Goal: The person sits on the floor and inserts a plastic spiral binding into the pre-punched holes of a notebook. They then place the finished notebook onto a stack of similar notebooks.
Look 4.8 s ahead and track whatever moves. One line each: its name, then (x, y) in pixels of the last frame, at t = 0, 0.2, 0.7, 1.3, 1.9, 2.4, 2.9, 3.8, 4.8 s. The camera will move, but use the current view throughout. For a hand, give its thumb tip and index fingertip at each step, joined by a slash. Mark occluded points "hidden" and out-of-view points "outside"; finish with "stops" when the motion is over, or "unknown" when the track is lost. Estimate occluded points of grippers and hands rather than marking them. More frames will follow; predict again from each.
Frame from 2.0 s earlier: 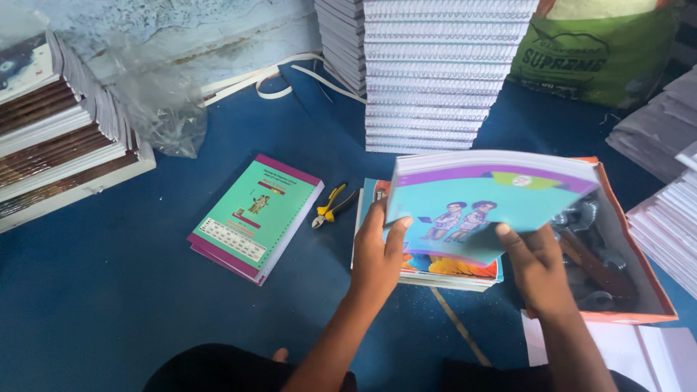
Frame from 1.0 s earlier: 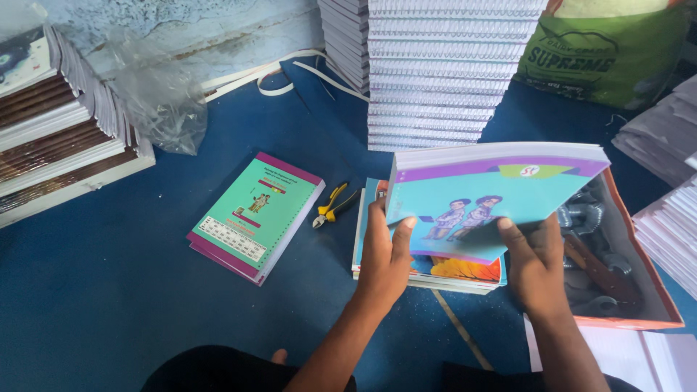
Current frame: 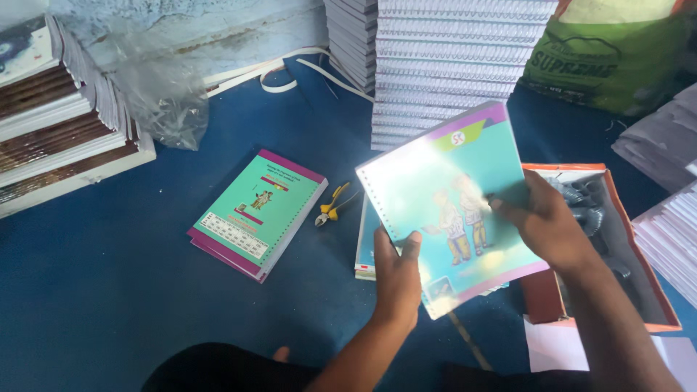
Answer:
teal and purple hole-punched notebook: (453, 207) (454, 216) (457, 244) (452, 247) stops
clear plastic spiral coil: hidden hidden hidden hidden hidden hidden hidden (607, 277) (437, 333)
left hand: (418, 236)/(404, 217) (425, 248)/(403, 220) (452, 285)/(437, 273) (453, 285)/(440, 277) (455, 284)/(447, 284) (444, 329)/(444, 320) (434, 318)/(432, 310) (424, 350)/(428, 343) (446, 348)/(447, 331)
right hand: (493, 202)/(491, 186) (496, 206)/(494, 188) (470, 215)/(463, 184) (450, 217)/(435, 194) (443, 219)/(429, 182) (460, 218)/(466, 188) (581, 275)/(588, 259) (616, 286)/(618, 275) (460, 359)/(454, 342)

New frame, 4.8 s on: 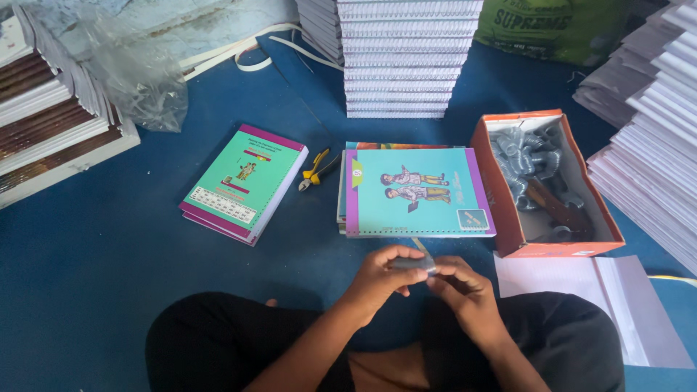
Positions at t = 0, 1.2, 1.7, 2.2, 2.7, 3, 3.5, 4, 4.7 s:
clear plastic spiral coil: (413, 264) (433, 254) (390, 200) (356, 188) (367, 191) (379, 185) (364, 203) (371, 205) (388, 208)
left hand: (420, 273)/(422, 262) (378, 254)/(387, 264) (298, 205)/(297, 208) (152, 226)/(156, 224) (167, 221)/(167, 218) (286, 195)/(294, 199) (346, 208)/(353, 211) (361, 223)/(367, 220) (367, 226)/(359, 214)
right hand: (434, 284)/(428, 271) (509, 241)/(501, 248) (499, 196)/(500, 204) (555, 161)/(557, 162) (583, 165)/(583, 166) (492, 153)/(490, 166) (438, 186)/(431, 182) (388, 226)/(387, 214) (409, 202)/(402, 204)

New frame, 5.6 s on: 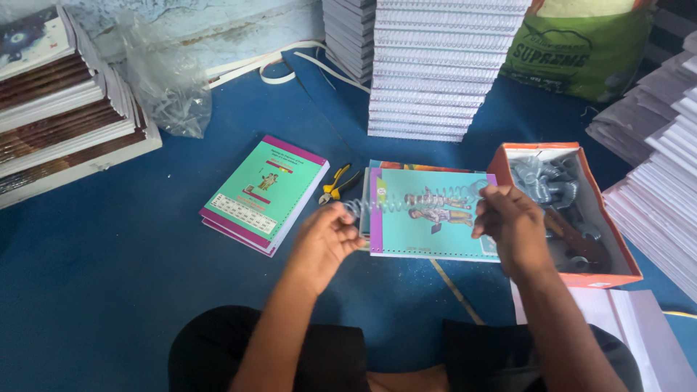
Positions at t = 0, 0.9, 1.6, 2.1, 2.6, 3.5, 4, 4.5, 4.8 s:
clear plastic spiral coil: (412, 203) (359, 186) (348, 214) (369, 222) (370, 208) (387, 220) (382, 232) (363, 252) (375, 251)
left hand: (340, 205)/(342, 216) (124, 196)/(131, 218) (18, 268)/(31, 262) (39, 276)/(44, 280) (73, 242)/(81, 257) (321, 196)/(313, 218) (376, 223)/(384, 223) (359, 218)/(369, 220) (367, 243)/(379, 221)
right hand: (491, 188)/(485, 199) (579, 177)/(575, 179) (635, 184)/(634, 177) unknown

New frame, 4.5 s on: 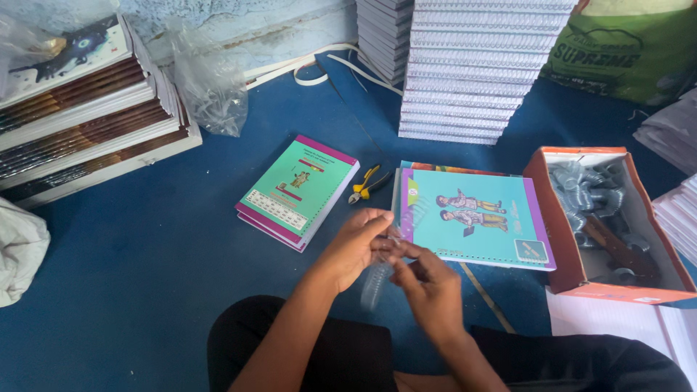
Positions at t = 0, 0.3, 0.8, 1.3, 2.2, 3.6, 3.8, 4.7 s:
clear plastic spiral coil: (390, 250) (402, 250) (398, 243) (398, 237) (404, 253) (379, 256) (375, 264) (361, 273)
left hand: (387, 217)/(396, 219) (394, 242)/(407, 220) (395, 233)/(398, 225) (394, 230)/(400, 218) (399, 236)/(403, 233) (389, 254)/(398, 250) (392, 260)/(399, 253) (393, 253)/(393, 256)
right hand: (392, 262)/(397, 242) (420, 240)/(413, 235) (408, 249)/(402, 237) (410, 250)/(406, 234) (414, 252)/(408, 239) (417, 283)/(422, 268) (412, 277)/(407, 270) (401, 262)/(393, 262)

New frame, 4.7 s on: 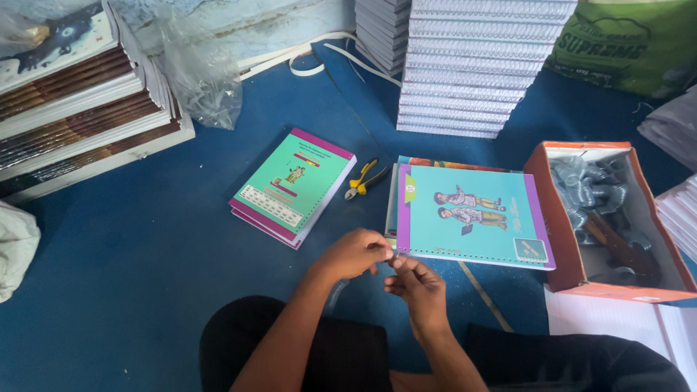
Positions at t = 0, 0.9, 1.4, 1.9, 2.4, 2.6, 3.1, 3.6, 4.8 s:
left hand: (390, 252)/(390, 255) (399, 242)/(400, 250) (400, 241)/(399, 252) (400, 239)/(399, 251) (399, 238)/(398, 252) (399, 238)/(398, 251) (400, 238)/(399, 252) (393, 245)/(387, 243) (390, 256)/(392, 248)
right hand: (398, 261)/(390, 261) (401, 258)/(392, 262) (401, 258)/(392, 260) (402, 257)/(395, 260) (403, 254)/(395, 262) (403, 254)/(394, 262) (403, 249)/(397, 263) (408, 249)/(403, 256) (406, 264)/(403, 264)

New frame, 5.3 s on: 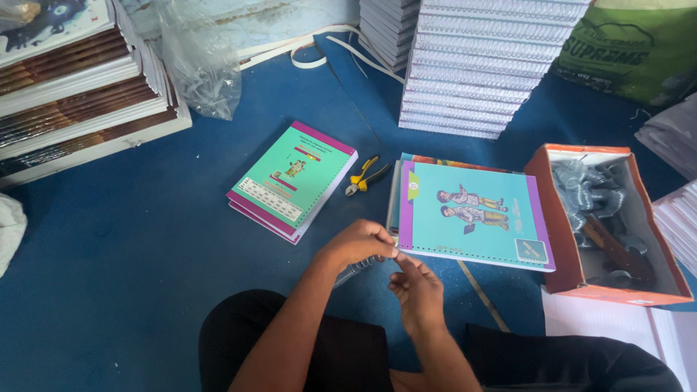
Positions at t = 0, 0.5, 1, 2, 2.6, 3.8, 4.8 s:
right hand: (404, 257)/(396, 257) (403, 259)/(402, 257) (401, 258)/(405, 253) (408, 254)/(407, 254) (411, 246)/(398, 248) stops

